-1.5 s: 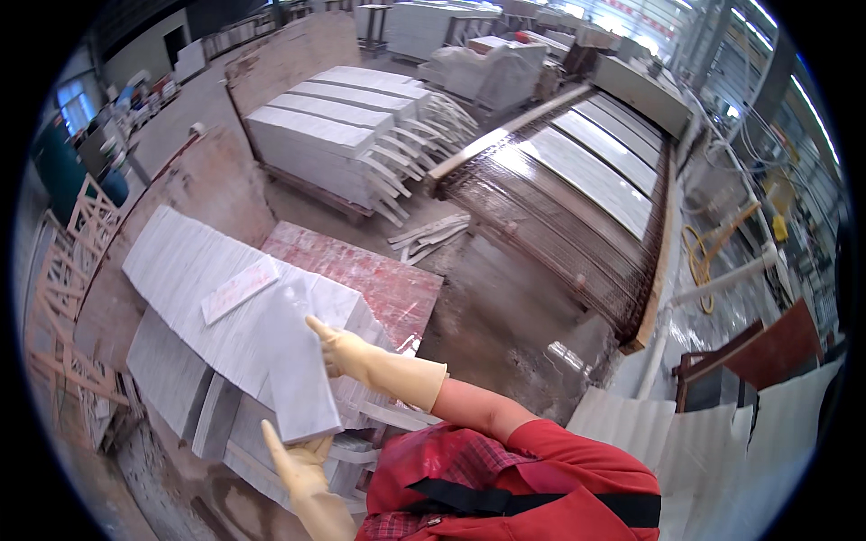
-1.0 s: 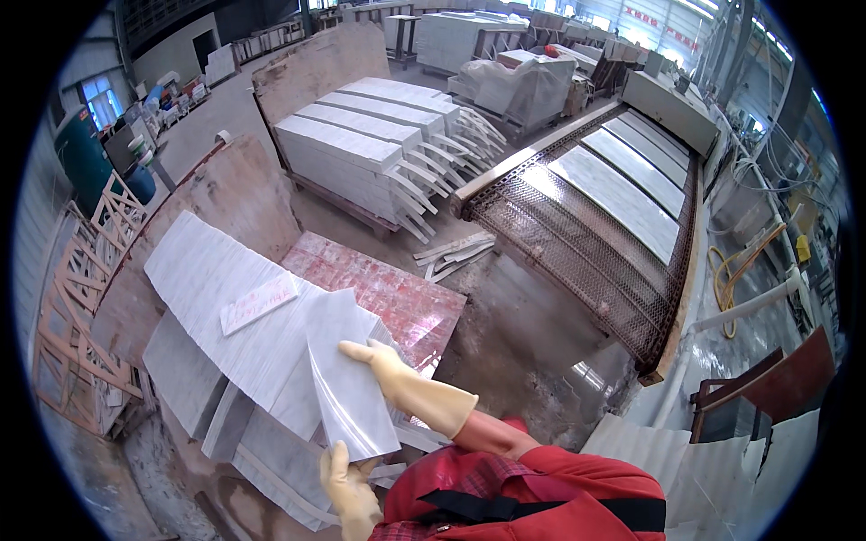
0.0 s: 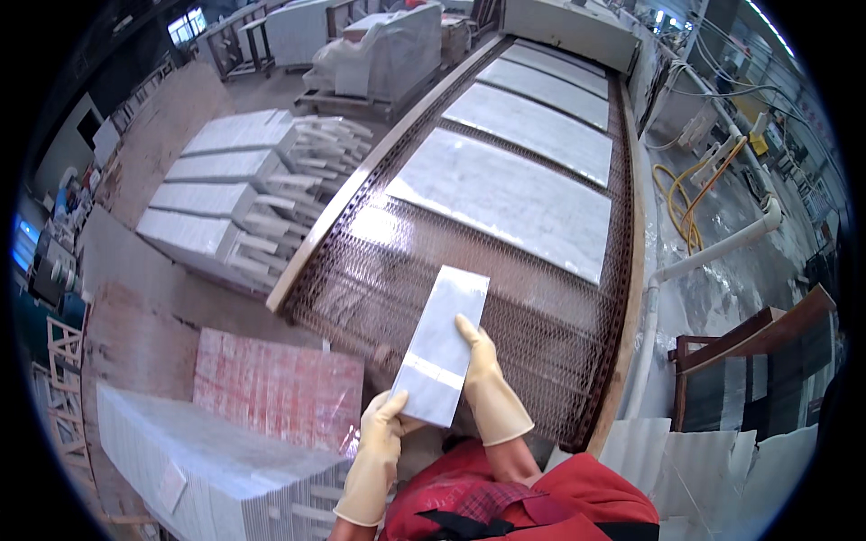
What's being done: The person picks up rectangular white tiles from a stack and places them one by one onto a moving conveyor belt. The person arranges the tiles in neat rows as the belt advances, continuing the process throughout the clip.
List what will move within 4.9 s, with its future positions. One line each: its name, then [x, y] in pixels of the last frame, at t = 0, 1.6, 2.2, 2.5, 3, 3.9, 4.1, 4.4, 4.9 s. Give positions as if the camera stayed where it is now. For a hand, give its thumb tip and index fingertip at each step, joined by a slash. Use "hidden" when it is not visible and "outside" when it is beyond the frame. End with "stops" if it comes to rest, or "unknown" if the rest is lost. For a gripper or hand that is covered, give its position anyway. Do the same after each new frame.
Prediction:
white marble tile: [441, 345] [431, 327] [435, 325] [434, 323] [438, 332] [434, 333] [434, 333] [439, 339] [443, 336]
left hand: [402, 393]/[412, 388] [439, 378]/[419, 339] [441, 372]/[427, 330] [439, 375]/[427, 335] [448, 380]/[431, 342] [402, 384]/[383, 366] [403, 387]/[383, 367] [411, 400]/[392, 379] [401, 384]/[418, 388]
right hand: [459, 318]/[454, 315] [475, 391]/[473, 377] [479, 400]/[477, 384] [476, 398]/[471, 388] [452, 353]/[450, 358] [443, 359]/[443, 358] [438, 360]/[445, 358] [445, 368]/[454, 362] [440, 365]/[457, 359]

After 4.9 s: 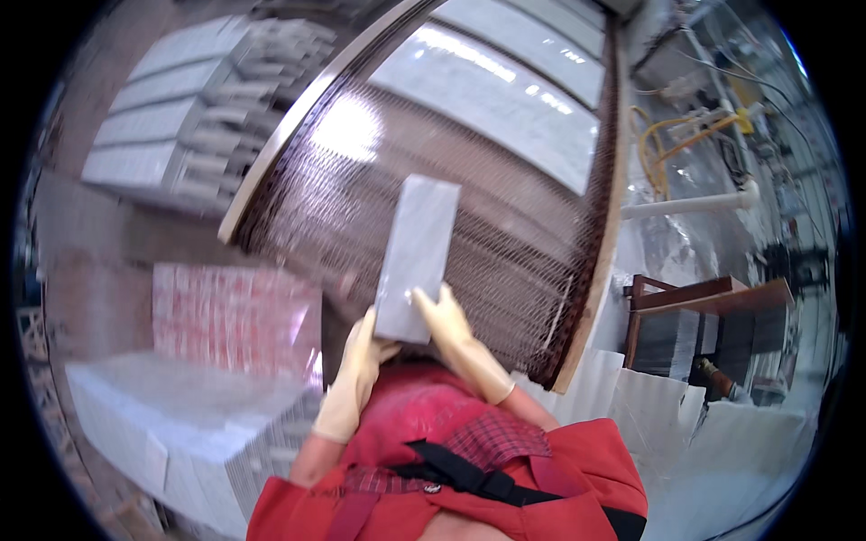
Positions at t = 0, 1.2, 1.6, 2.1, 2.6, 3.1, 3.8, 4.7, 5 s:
white marble tile: [417, 257] [400, 284] [399, 284] [466, 303] [533, 261] [543, 250] stops
white marble tile: hidden hidden hidden [388, 292] [399, 289] [405, 287] [439, 323] [465, 301] [443, 237]
white marble tile: hidden hidden hidden hidden hidden hidden [359, 283] [383, 270] [390, 272]
left hand: [371, 310]/[388, 312] [343, 335]/[370, 324] [352, 338]/[370, 327] [359, 343]/[358, 334] [331, 326]/[353, 316] [333, 323]/[356, 313] [346, 333]/[342, 323] [324, 311]/[343, 299] [336, 316]/[351, 309]
right hand: [415, 291]/[431, 282] [398, 320]/[408, 337] [397, 323]/[400, 338] [486, 328]/[477, 335] [539, 287]/[531, 292] [449, 323]/[442, 318] [432, 313]/[422, 315] [464, 311]/[465, 317] [428, 305]/[428, 303]

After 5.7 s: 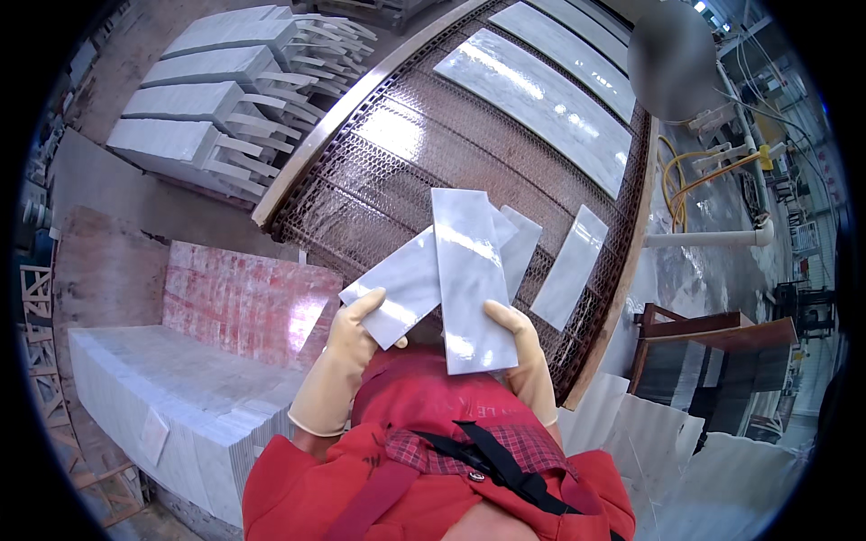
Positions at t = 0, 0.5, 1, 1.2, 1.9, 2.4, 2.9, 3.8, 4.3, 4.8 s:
white marble tile: [517, 248] [517, 248] [517, 248] [517, 248] [517, 248] [517, 248] [517, 248] [536, 242] [548, 261] [584, 265]
white marble tile: [472, 279] [565, 273] [539, 259] [489, 219] [456, 168] [457, 167] [462, 162] [459, 156] stops
white marble tile: [411, 276] [399, 228] [405, 154] [409, 151] [405, 144] [407, 144] [410, 131] stops
left hand: [377, 288]/[395, 285] [350, 251]/[365, 244] [379, 172]/[384, 172] [382, 170]/[387, 169] [378, 165]/[387, 164] [360, 175]/[366, 180] [457, 217]/[446, 181] [520, 293]/[514, 251] [512, 279]/[498, 237] [536, 269]/[508, 237]
right hand: [491, 300]/[469, 297] [568, 298]/[552, 294] [526, 284]/[524, 286] [485, 246]/[481, 247] [450, 187]/[447, 197] [475, 234]/[481, 216] [517, 296]/[519, 279] [556, 309]/[559, 296] [546, 323]/[545, 309] [541, 279]/[502, 268]

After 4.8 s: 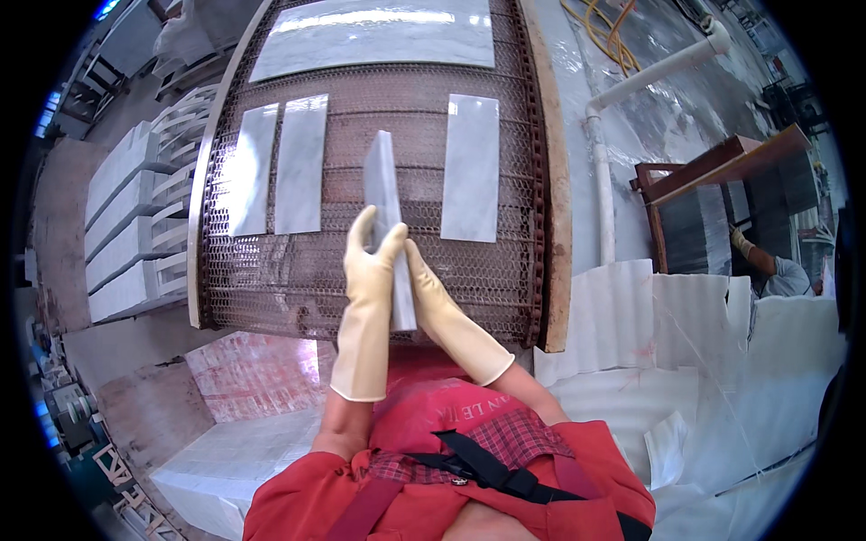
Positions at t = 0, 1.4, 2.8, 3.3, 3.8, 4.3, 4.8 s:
white marble tile: [390, 227] [370, 284] [401, 149] stops
white marble tile: [252, 169] [252, 169] [252, 169] [252, 169] [255, 153] [249, 153] [247, 152]
white marble tile: [376, 196] [389, 263] [358, 146] [353, 136] [352, 143] stops
left hand: [408, 231]/[372, 211] [393, 304]/[376, 249] [384, 155]/[350, 123] [366, 151]/[346, 125] [274, 171]/[246, 162] [269, 171]/[242, 160] [297, 151]/[274, 137]
right hand: [415, 241]/[387, 245] [389, 288]/[382, 279] [416, 150]/[416, 151] [432, 135]/[446, 130] [460, 199]/[456, 181] [459, 232]/[455, 212] [455, 236]/[452, 216]

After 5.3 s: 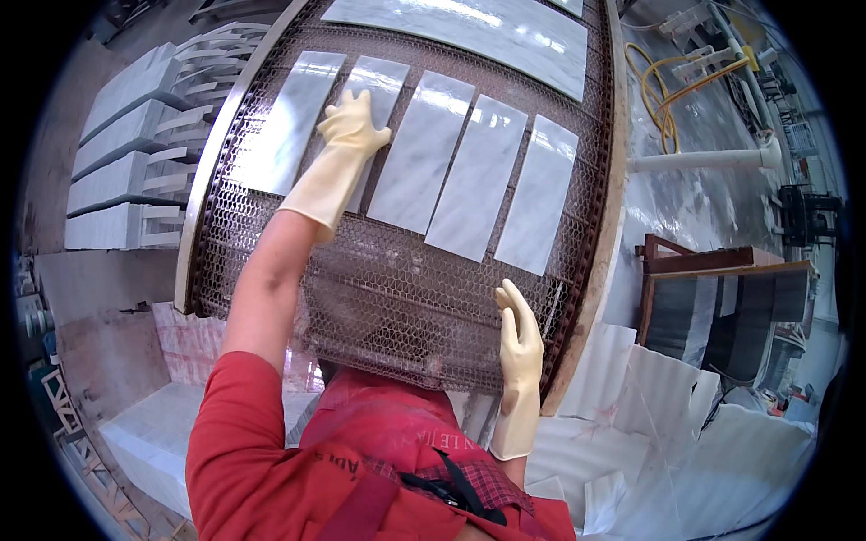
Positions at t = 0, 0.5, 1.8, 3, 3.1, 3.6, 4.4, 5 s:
left hand: [386, 131]/[364, 98] [378, 133]/[361, 97] [445, 151]/[424, 110] [466, 244]/[482, 207] [470, 248]/[491, 215] [466, 246]/[482, 219] [339, 429]/[347, 430] [346, 472]/[338, 455]
right hand: [507, 308]/[510, 283] [500, 308]/[501, 283] [514, 344]/[520, 319] [511, 244]/[551, 223] [510, 213]/[556, 195] [506, 212]/[550, 199] [519, 204]/[544, 184] [399, 316]/[399, 288]

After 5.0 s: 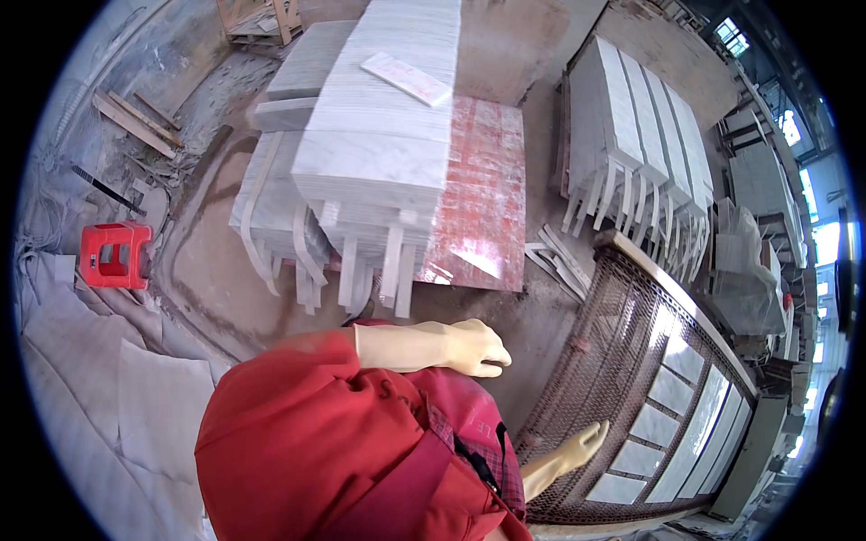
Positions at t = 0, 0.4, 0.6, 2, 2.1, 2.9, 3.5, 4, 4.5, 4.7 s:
small stack of white marble tiles: [284, 114] [284, 114] [284, 114] [289, 105] [291, 108] [262, 145] [233, 250] [341, 360] [458, 394] [505, 397]
left hand: [493, 372]/[501, 363] [375, 299]/[384, 292] [310, 284]/[316, 278] [263, 111]/[264, 112] [268, 109]/[271, 111] [236, 146]/[236, 158] [207, 224]/[215, 247] [307, 273]/[310, 297] [454, 305]/[439, 316] [492, 311]/[477, 323]
right hand: [597, 426]/[603, 423] [470, 319]/[482, 307] [407, 275]/[417, 263] [343, 105]/[354, 116] [348, 98]/[353, 107] [324, 144]/[320, 153] [291, 239]/[293, 260] [430, 372]/[415, 375] [515, 433]/[490, 427] [554, 437]/[530, 428]

